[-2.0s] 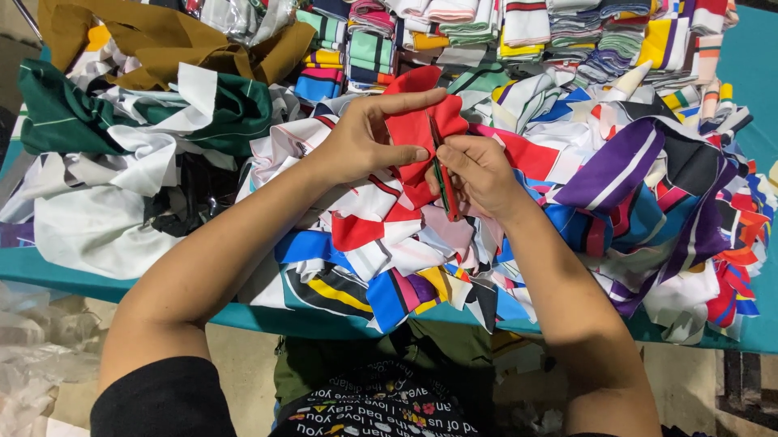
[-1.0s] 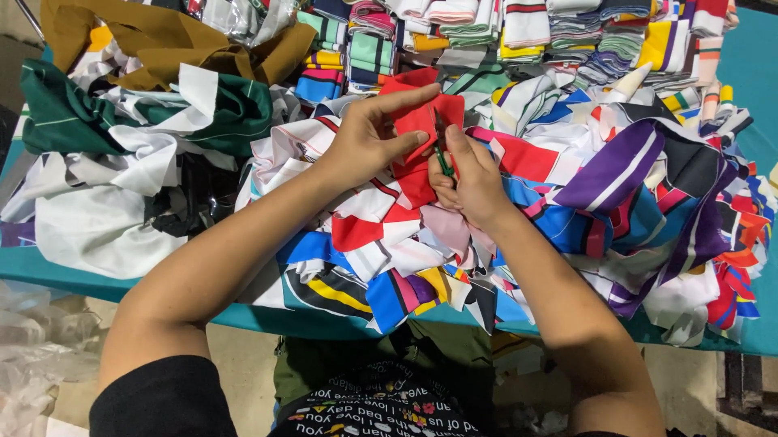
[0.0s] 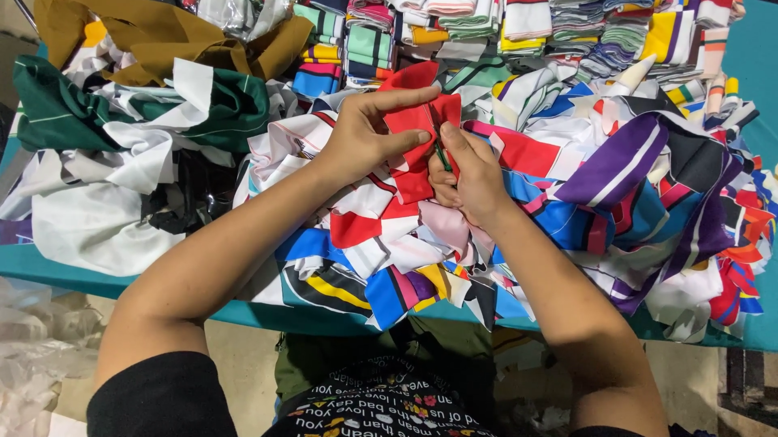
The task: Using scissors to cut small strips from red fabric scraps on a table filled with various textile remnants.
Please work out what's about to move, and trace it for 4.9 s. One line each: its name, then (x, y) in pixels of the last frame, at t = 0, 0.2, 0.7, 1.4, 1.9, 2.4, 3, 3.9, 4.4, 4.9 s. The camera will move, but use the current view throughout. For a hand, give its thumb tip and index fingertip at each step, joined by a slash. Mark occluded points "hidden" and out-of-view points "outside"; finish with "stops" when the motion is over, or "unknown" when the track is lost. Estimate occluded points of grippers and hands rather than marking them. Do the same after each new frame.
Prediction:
left hand: (428, 132)/(437, 85) (431, 134)/(437, 83) (426, 134)/(432, 82) (429, 140)/(434, 83) (429, 135)/(432, 78) (424, 130)/(434, 81) (432, 140)/(430, 70) (416, 123)/(437, 91) (420, 121)/(430, 78) (430, 144)/(439, 84)
right hand: (447, 129)/(425, 153) (445, 130)/(424, 151) (440, 130)/(439, 161) (439, 130)/(439, 161) (440, 129)/(441, 160) (440, 130)/(430, 156) (439, 130)/(436, 163) (443, 126)/(422, 157) (442, 131)/(421, 160) (438, 133)/(426, 172)

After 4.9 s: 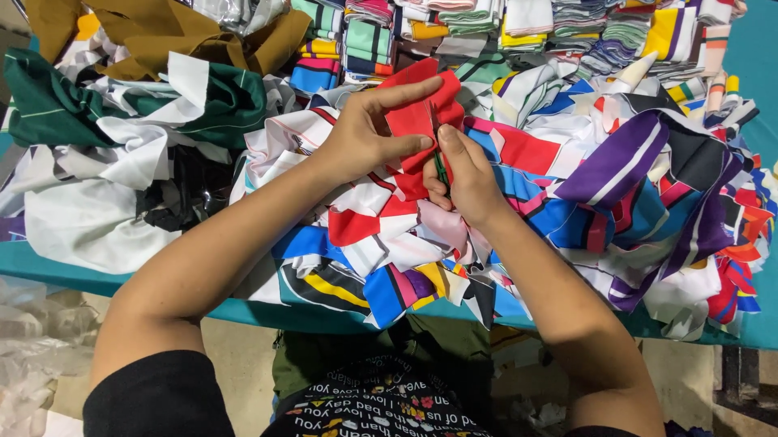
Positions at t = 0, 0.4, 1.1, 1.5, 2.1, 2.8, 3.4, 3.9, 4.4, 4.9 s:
left hand: (429, 141)/(439, 80) (431, 148)/(442, 80) (431, 149)/(439, 75) (431, 146)/(437, 71) stops
right hand: (438, 129)/(425, 169) (444, 129)/(426, 156) (442, 128)/(432, 163) (447, 124)/(428, 174) (439, 132)/(432, 162) (439, 129)/(436, 154) stops

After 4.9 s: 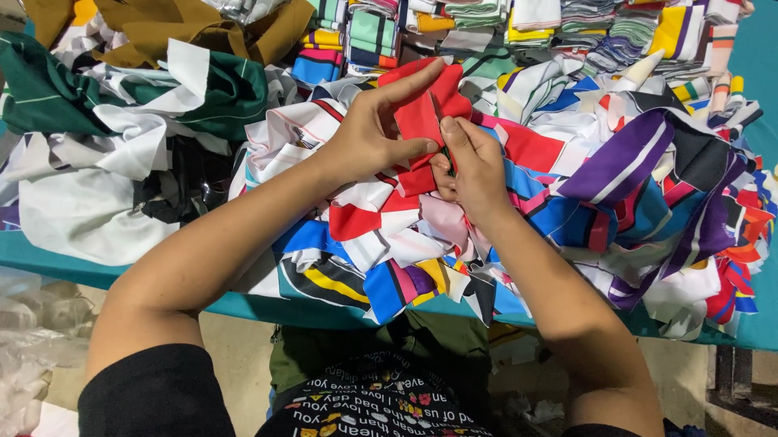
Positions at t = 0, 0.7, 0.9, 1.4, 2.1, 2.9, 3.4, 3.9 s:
small green-handled scissors: (442, 134) (443, 133) (443, 134) (438, 143) (431, 149) (438, 144) stops
left hand: (436, 143)/(442, 62) (436, 142)/(443, 62) (431, 117)/(446, 66) (406, 91)/(435, 77) (412, 100)/(432, 81) (432, 134)/(443, 75) (432, 135)/(443, 73) (431, 131)/(440, 67)
right hand: (443, 123)/(442, 147) (445, 122)/(442, 147) (446, 119)/(438, 141) (442, 120)/(437, 159) (435, 129)/(416, 158) (439, 129)/(424, 157) (439, 129)/(424, 157) (438, 131)/(422, 146)

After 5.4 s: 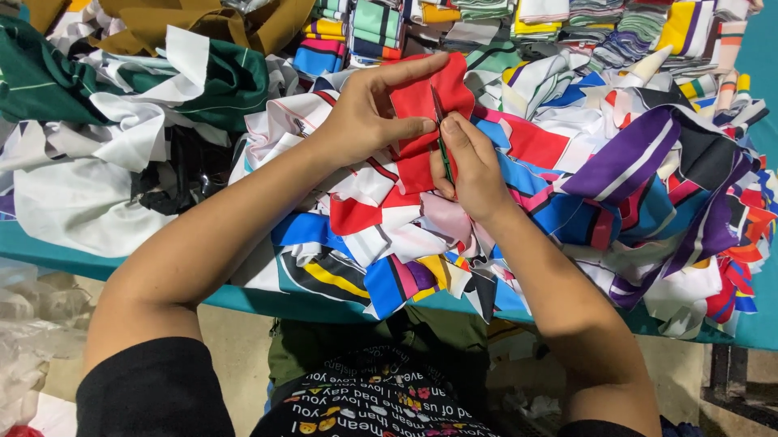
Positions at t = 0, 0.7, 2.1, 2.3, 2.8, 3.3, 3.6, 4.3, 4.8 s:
left hand: (433, 123)/(444, 58) (426, 104)/(435, 51) (436, 119)/(444, 60) (438, 119)/(445, 59) (439, 122)/(445, 59) (439, 123)/(445, 59) (436, 115)/(445, 60) (439, 122)/(449, 63) (440, 124)/(448, 61)
right hand: (442, 122)/(432, 168) (446, 118)/(430, 160) (445, 120)/(443, 143) stops

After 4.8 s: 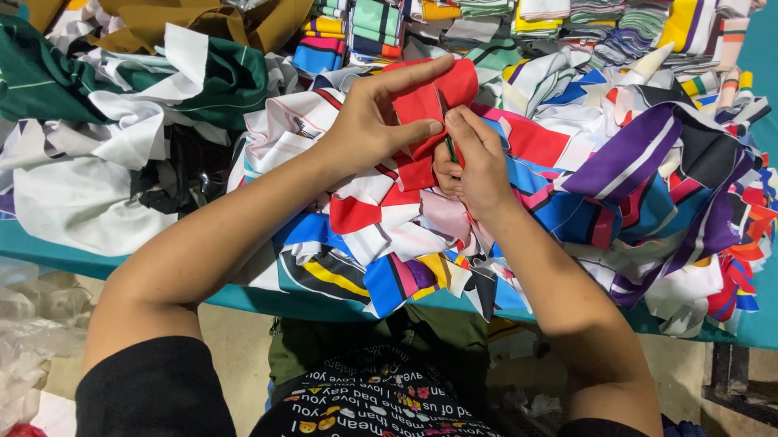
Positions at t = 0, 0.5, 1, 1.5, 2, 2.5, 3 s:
left hand: (440, 124)/(448, 60) (443, 130)/(450, 61) (444, 131)/(449, 57) (444, 133)/(450, 58) (422, 88)/(448, 65) (433, 105)/(438, 46) (445, 129)/(449, 53)

